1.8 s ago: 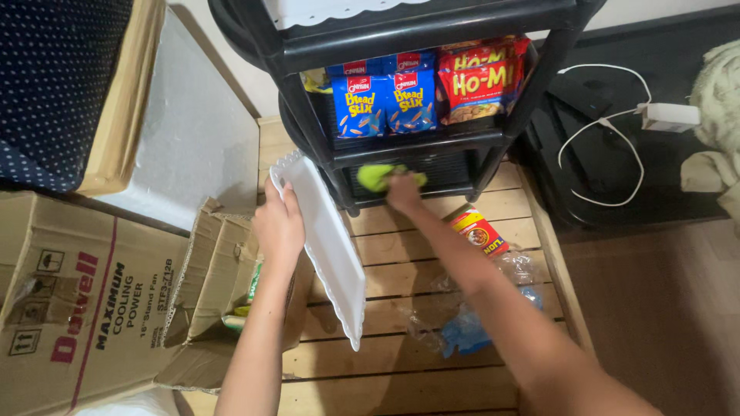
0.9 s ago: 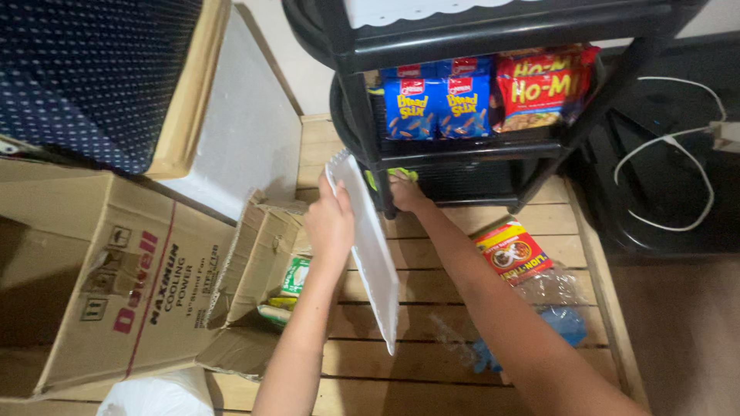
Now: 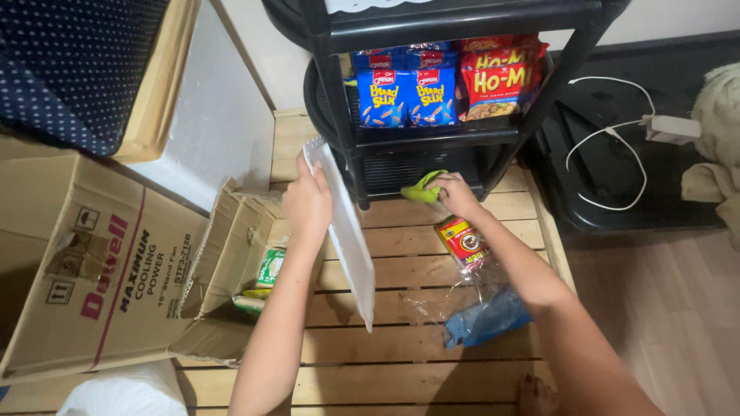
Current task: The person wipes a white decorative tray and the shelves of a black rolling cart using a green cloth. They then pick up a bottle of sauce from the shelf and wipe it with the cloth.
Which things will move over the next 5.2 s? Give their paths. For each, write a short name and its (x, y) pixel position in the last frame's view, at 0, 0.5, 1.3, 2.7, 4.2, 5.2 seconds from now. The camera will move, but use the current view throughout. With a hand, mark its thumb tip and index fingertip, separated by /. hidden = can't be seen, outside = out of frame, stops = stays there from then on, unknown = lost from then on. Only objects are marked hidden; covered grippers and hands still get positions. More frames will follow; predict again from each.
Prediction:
white scalloped tray: (346, 229) (348, 235) (347, 238) stops
green cloth: (424, 187) (383, 119) (348, 123) (504, 143) (501, 8) (500, 19)
right hand: (442, 191)/(427, 187) (402, 128)/(416, 88) (353, 151)/(331, 130) (505, 173)/(503, 163) (487, 38)/(496, 7) (510, 63)/(490, 24)

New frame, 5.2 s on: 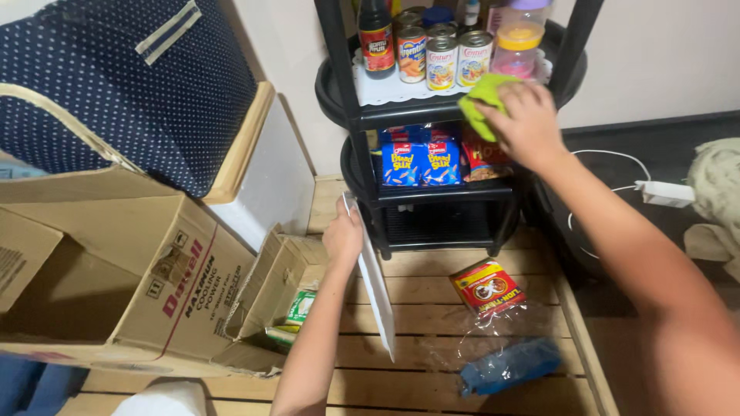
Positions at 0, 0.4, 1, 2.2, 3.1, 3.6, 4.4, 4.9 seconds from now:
green cloth: (487, 103) (543, 123) (580, 69) outside (473, 72) (342, 16) outside (334, 53)
right hand: (499, 131)/(479, 106) (553, 138)/(553, 128) (584, 68)/(587, 54) outside (462, 87)/(488, 53) outside (342, 44)/(351, 16) (350, 93)/(351, 78)

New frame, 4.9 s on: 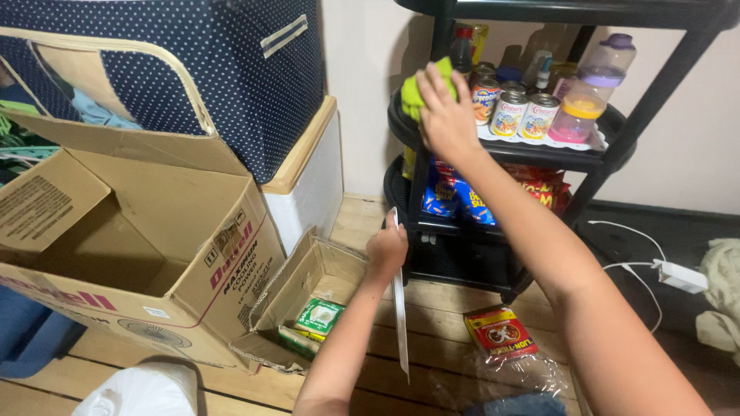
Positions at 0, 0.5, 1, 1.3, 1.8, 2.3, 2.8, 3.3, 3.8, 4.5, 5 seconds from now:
green cloth: (423, 89) (440, 116) (435, 81) (430, 113) (430, 132) (455, 156) (432, 142) (454, 159) (506, 163) (568, 173) (556, 173)
right hand: (427, 125)/(431, 112) (441, 133)/(445, 113) (426, 76)/(442, 65) (420, 110)/(447, 94) (419, 135)/(446, 117) (464, 162)/(464, 140) (444, 160)/(444, 125) (465, 172)/(461, 140) (517, 180)/(513, 146) (577, 186)/(580, 156) (554, 199)/(567, 162)

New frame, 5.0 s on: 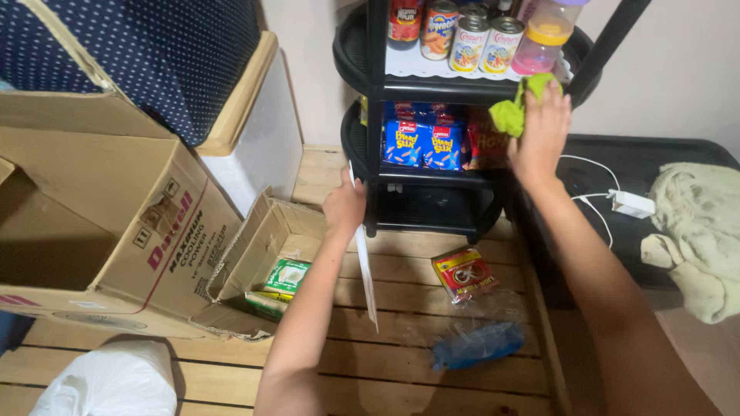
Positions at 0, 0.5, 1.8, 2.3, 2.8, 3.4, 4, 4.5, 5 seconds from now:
green cloth: (518, 105) (424, 98) (368, 126) outside (377, 59) (410, 101) (491, 112) (559, 99) (582, 9)
right hand: (515, 135)/(530, 92) (427, 127)/(419, 97) (386, 150)/(372, 136) (385, 21)/outside (386, 99)/(372, 73) (420, 139)/(403, 113) (490, 146)/(484, 125) (562, 125)/(574, 89) outside

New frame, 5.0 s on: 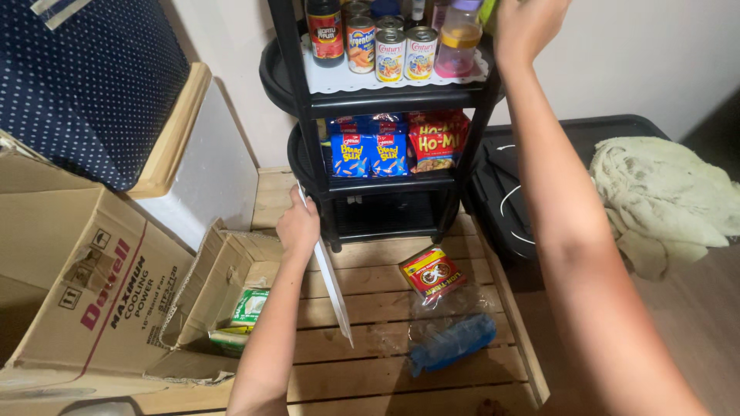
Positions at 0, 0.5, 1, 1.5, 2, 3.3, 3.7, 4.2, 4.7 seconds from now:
green cloth: (488, 10) (509, 30) (497, 74) (527, 11) (501, 67) (471, 138) (462, 158) (466, 172) (421, 187)
right hand: outside (498, 38)/(546, 6) (486, 78)/(515, 52) (525, 7)/outside (499, 80)/(525, 51) (466, 134)/(476, 124) (456, 154)/(467, 146) (459, 176)/(477, 163) (427, 206)/(421, 181)

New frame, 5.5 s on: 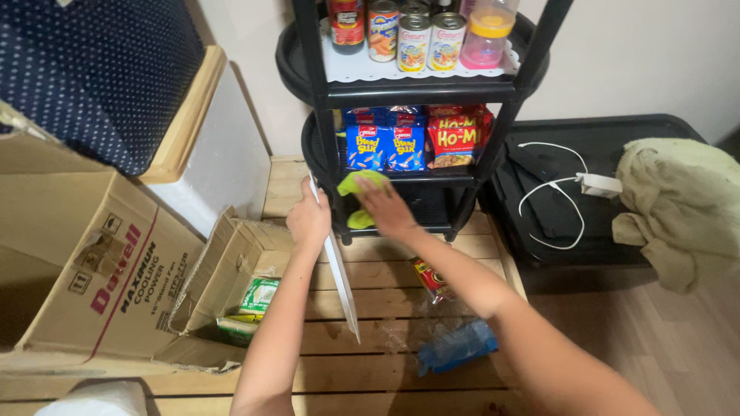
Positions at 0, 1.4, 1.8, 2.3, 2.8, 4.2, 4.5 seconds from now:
green cloth: (360, 193) (350, 196) (340, 163) (331, 164) (347, 180) (351, 185) (364, 185)
left hand: (321, 191)/(308, 176) (320, 191)/(305, 177) (317, 188)/(303, 174) (313, 189)/(300, 177) (314, 189)/(300, 175) (301, 188)/(286, 179) (307, 188)/(293, 177)
right hand: (376, 211)/(359, 191) (366, 214)/(347, 200) (356, 187)/(339, 165) (340, 184)/(327, 168) (359, 194)/(343, 172) (368, 208)/(346, 188) (388, 209)/(366, 191)

